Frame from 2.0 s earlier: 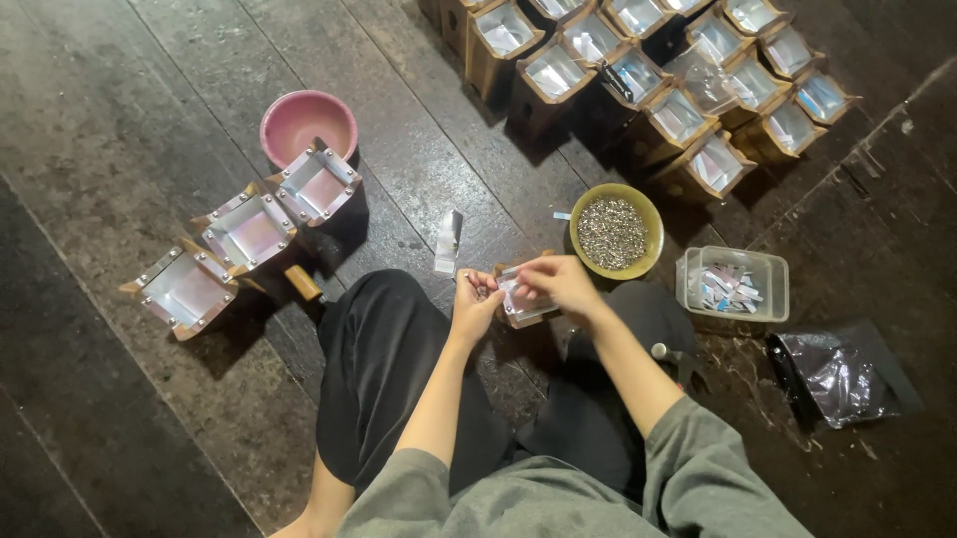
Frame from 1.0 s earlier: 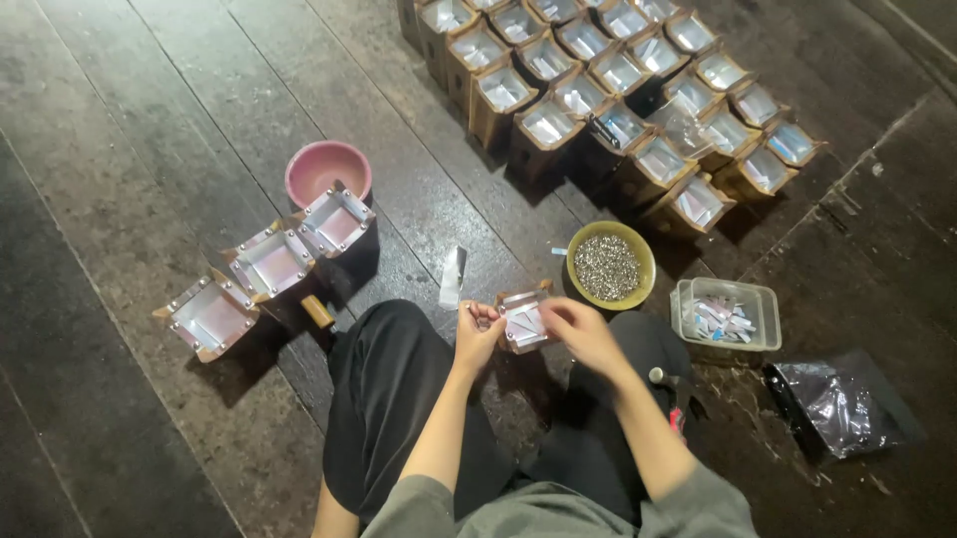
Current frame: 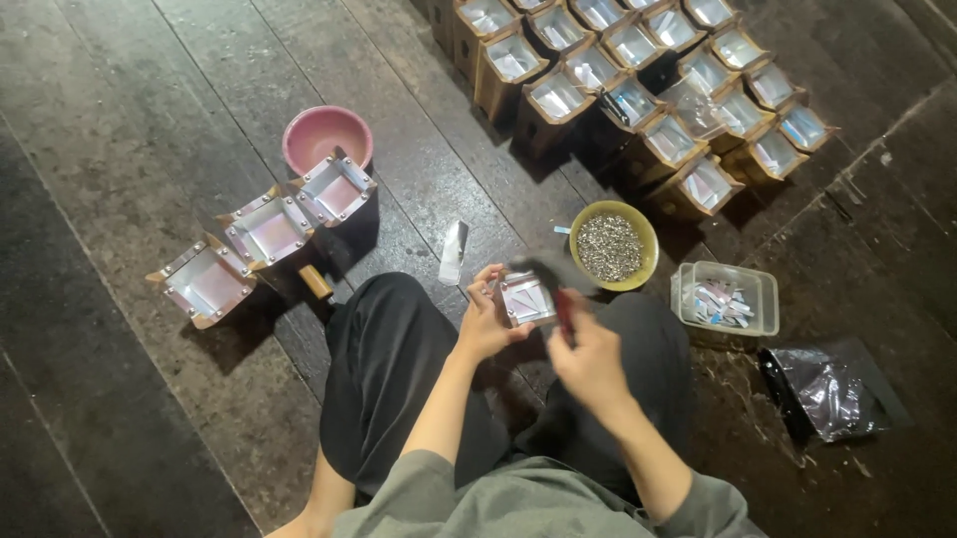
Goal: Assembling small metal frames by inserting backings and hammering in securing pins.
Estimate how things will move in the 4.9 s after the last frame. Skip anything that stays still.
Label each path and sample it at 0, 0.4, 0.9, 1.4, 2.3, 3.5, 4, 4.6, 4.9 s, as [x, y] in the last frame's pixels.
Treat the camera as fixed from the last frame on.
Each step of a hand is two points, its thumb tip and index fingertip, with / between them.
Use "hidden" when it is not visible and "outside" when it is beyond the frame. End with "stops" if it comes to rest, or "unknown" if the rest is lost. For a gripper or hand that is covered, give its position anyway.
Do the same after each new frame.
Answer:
small wooden box frame with metal lining: [526, 299] [525, 296] [525, 291] [527, 295] [520, 304] [529, 293] [534, 291] [503, 293] [502, 291]
claw hammer with red and black handle: [559, 303] [563, 287] [598, 332] [662, 400] [673, 388] stops
left hand: [535, 326]/[491, 292] [530, 325]/[487, 292] [530, 320]/[487, 282] [500, 286]/[486, 268] [321, 409]/[310, 424] [533, 331]/[525, 316] [534, 323]/[523, 322] [528, 319]/[514, 320] [527, 314]/[516, 314]
right hand: [557, 337]/[559, 303] [552, 312]/[562, 280] [590, 360]/[603, 332] [650, 417]/[666, 416] [538, 289]/[533, 284] [542, 323]/[538, 315] [547, 325]/[566, 300] [523, 309]/[538, 281] [524, 305]/[537, 277]

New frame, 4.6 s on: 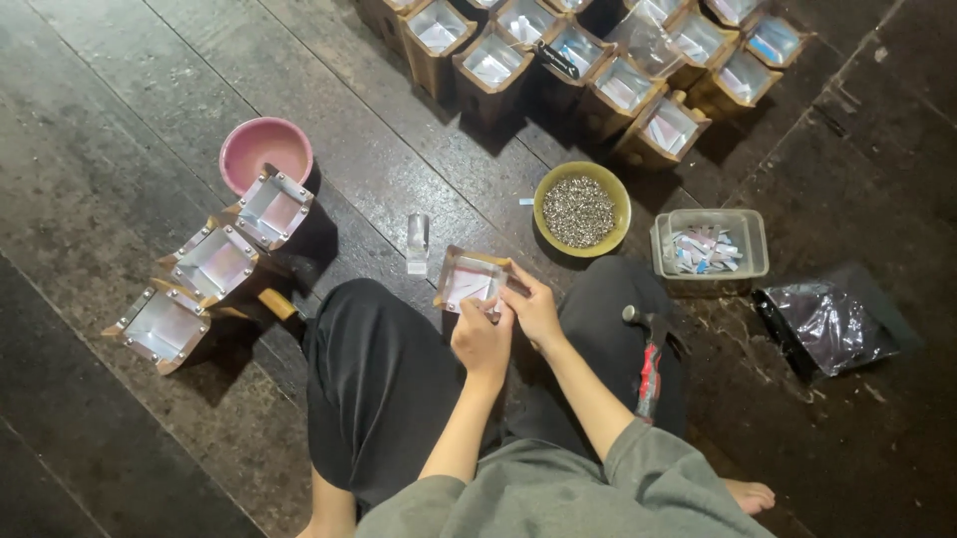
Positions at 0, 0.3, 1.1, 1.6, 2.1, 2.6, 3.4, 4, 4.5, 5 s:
claw hammer with red and black handle: [650, 363] [650, 363] [650, 363] [650, 363] [650, 363] [647, 349] [587, 296] [669, 339] [666, 338] [740, 330]
left hand: [502, 304]/[487, 309] [501, 298]/[487, 303] [475, 262]/[490, 265] [504, 262]/[503, 262] [499, 269]/[508, 262] [502, 272]/[510, 267] [497, 272]/[510, 269] [500, 278]/[507, 263] [503, 273]/[495, 245] [499, 271]/[493, 248]
right hand: [500, 292]/[511, 260] [499, 288]/[509, 256] [501, 283]/[516, 265] [498, 282]/[516, 267] [501, 306]/[516, 285] [622, 367]/[640, 365] [566, 313]/[578, 278] [653, 359]/[651, 331] [649, 357]/[668, 351] [546, 289]/[547, 257]

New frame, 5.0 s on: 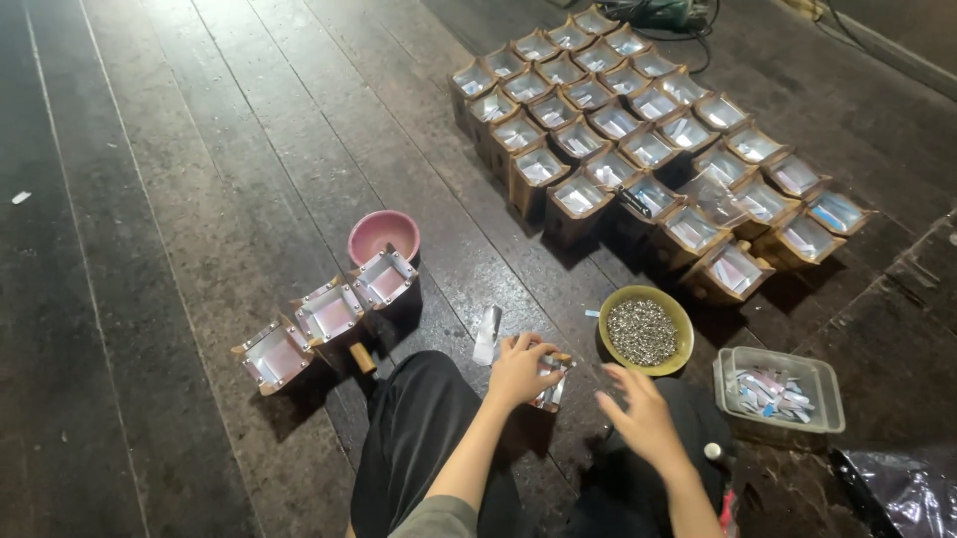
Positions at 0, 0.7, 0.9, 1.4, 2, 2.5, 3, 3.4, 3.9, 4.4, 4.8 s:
small wooden box frame with metal lining: [541, 380] [538, 380] [533, 377] [527, 374] [526, 371] [528, 375] [532, 375] [532, 377] [528, 377] stops
claw hammer with red and black handle: [727, 493] [727, 493] [727, 493] [727, 493] [727, 493] [727, 493] [727, 493] [727, 493] [805, 496] [805, 500] [791, 508]
left hand: [558, 374]/[555, 352] [555, 377]/[549, 357] [548, 374]/[546, 354] [546, 371]/[537, 351] [544, 369]/[535, 349] [544, 368]/[536, 349] [547, 371]/[539, 350] [546, 371]/[539, 353] [542, 368]/[536, 347] stops
right hand: [600, 400]/[606, 370] [587, 348]/[582, 356] [630, 339]/[626, 335] [602, 416]/[599, 411] [570, 384]/[574, 381] [558, 353]/[556, 359] [550, 356]/[555, 365] [562, 359]/[561, 362] [755, 482]/[750, 452] [779, 516]/[775, 493] [739, 485]/[745, 526]

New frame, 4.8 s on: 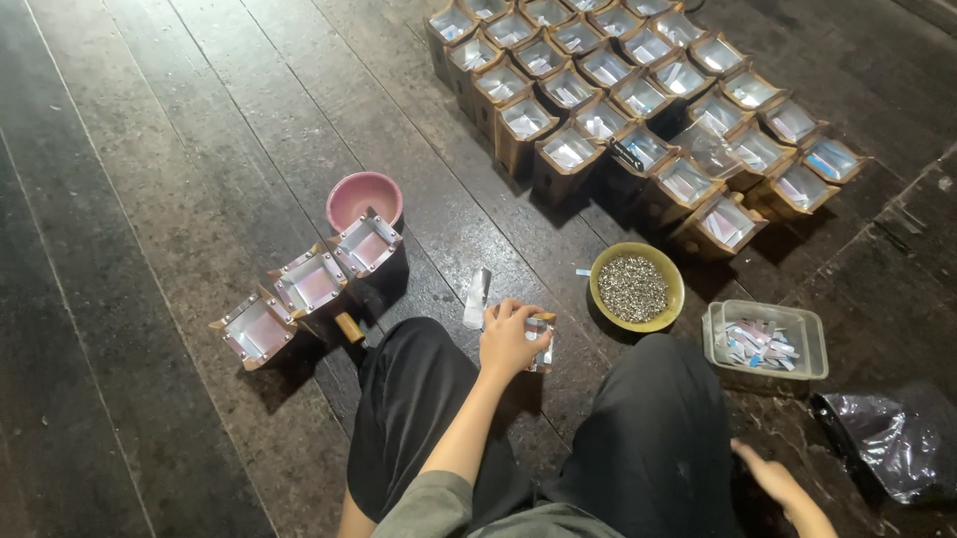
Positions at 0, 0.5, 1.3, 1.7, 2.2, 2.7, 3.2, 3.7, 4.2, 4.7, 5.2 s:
small wooden box frame with metal lining: [529, 341] [534, 344] [537, 345] [538, 347] [540, 343] [534, 345] [553, 343] stops
claw hammer with red and black handle: [802, 469] [786, 489] [595, 364] [588, 370] [594, 368] [711, 439] [700, 441] [705, 438] [682, 426] [691, 434] [695, 442]
left hand: [546, 335]/[537, 315] [549, 345]/[543, 319] [554, 350]/[544, 323] [554, 352]/[544, 322] [554, 355]/[546, 320] [510, 340]/[513, 316] [584, 328]/[588, 330] [627, 416]/[633, 402] [502, 327]/[499, 327] [534, 339]/[511, 338] [508, 333]/[509, 337]
right hand: [740, 443]/[744, 481] [767, 479]/[758, 452] [591, 386]/[589, 369] [589, 385]/[585, 373] [588, 390]/[587, 379] [714, 450]/[698, 453] [709, 431]/[713, 441] [633, 400]/[627, 392] [665, 410]/[669, 398] [671, 416]/[668, 410] [698, 428]/[702, 419]

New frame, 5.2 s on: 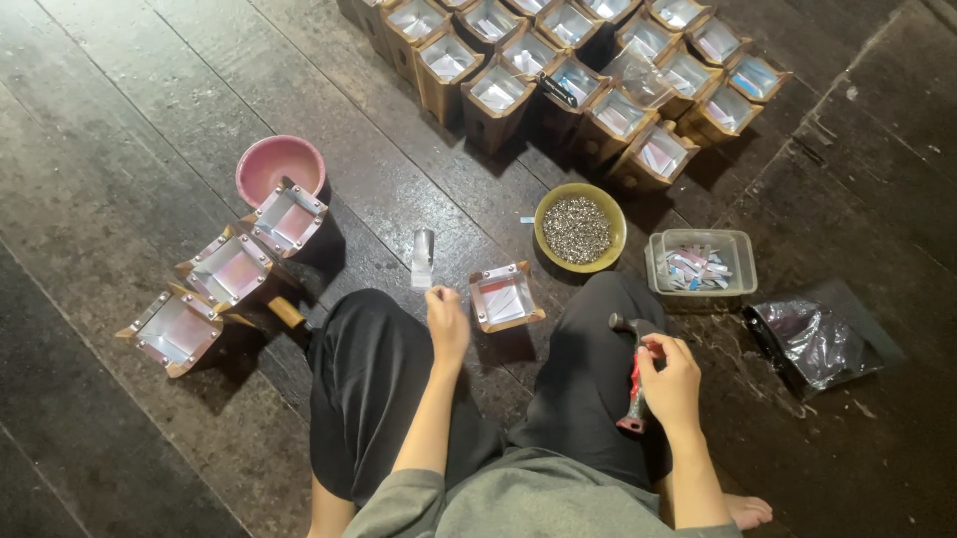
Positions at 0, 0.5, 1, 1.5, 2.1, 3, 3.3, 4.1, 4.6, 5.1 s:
claw hammer with red and black handle: [639, 368] [642, 368] [644, 366] [586, 334] [512, 304] [651, 378] [643, 380] stops
left hand: [450, 290]/[452, 294] [468, 282]/[465, 284] [469, 283]/[466, 283] [475, 288]/[478, 287] [475, 286]/[480, 288] [481, 294]/[479, 282] [486, 294]/[479, 282] [484, 286]/[483, 287] [476, 298]/[456, 297] [491, 304]/[463, 296]
right hand: [640, 354]/[644, 345] [624, 380]/[649, 376] [626, 383]/[646, 373] [583, 351]/[588, 318] [521, 335]/[513, 292] [651, 404]/[649, 389] [634, 351]/[643, 327] [582, 242]/[586, 248] [581, 233]/[584, 238] [486, 290]/[485, 291]

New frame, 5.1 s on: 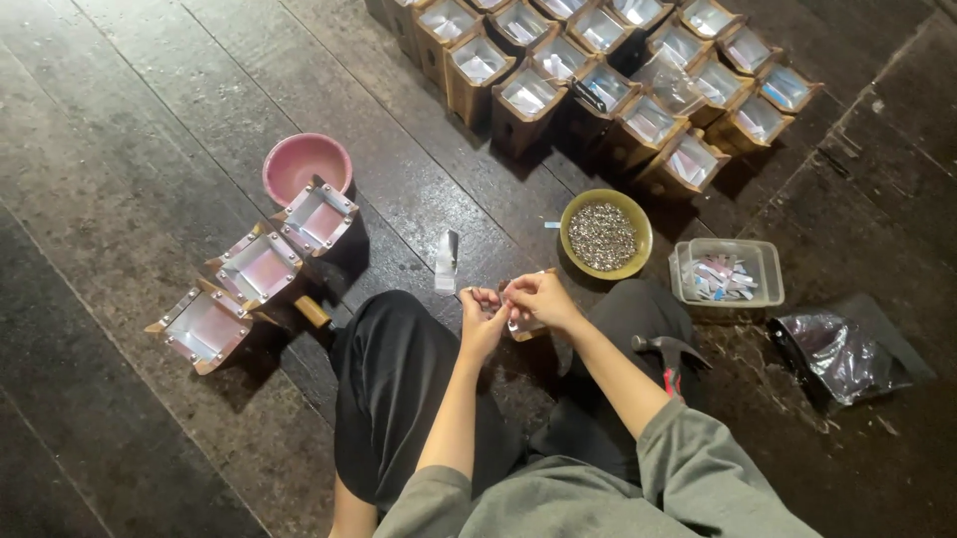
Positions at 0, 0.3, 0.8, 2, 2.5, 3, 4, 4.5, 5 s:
claw hammer with red and black handle: [671, 381] [671, 381] [671, 381] [537, 323] [569, 328] [672, 378] [706, 372] [669, 403] [660, 403]
left hand: [511, 306]/[484, 296] [514, 305]/[485, 296] [508, 305]/[481, 298] [535, 341]/[486, 302] [533, 339]/[486, 302] [517, 295]/[518, 287] [463, 297]/[454, 296] [504, 310]/[483, 300] [504, 308]/[484, 300]
right hand: [509, 291]/[507, 292] [507, 292]/[507, 296] [557, 301]/[561, 316] [544, 352]/[541, 317] [576, 364]/[579, 335] [663, 409]/[660, 400] [675, 370]/[701, 365] [656, 412]/[665, 388] [643, 412]/[652, 389]

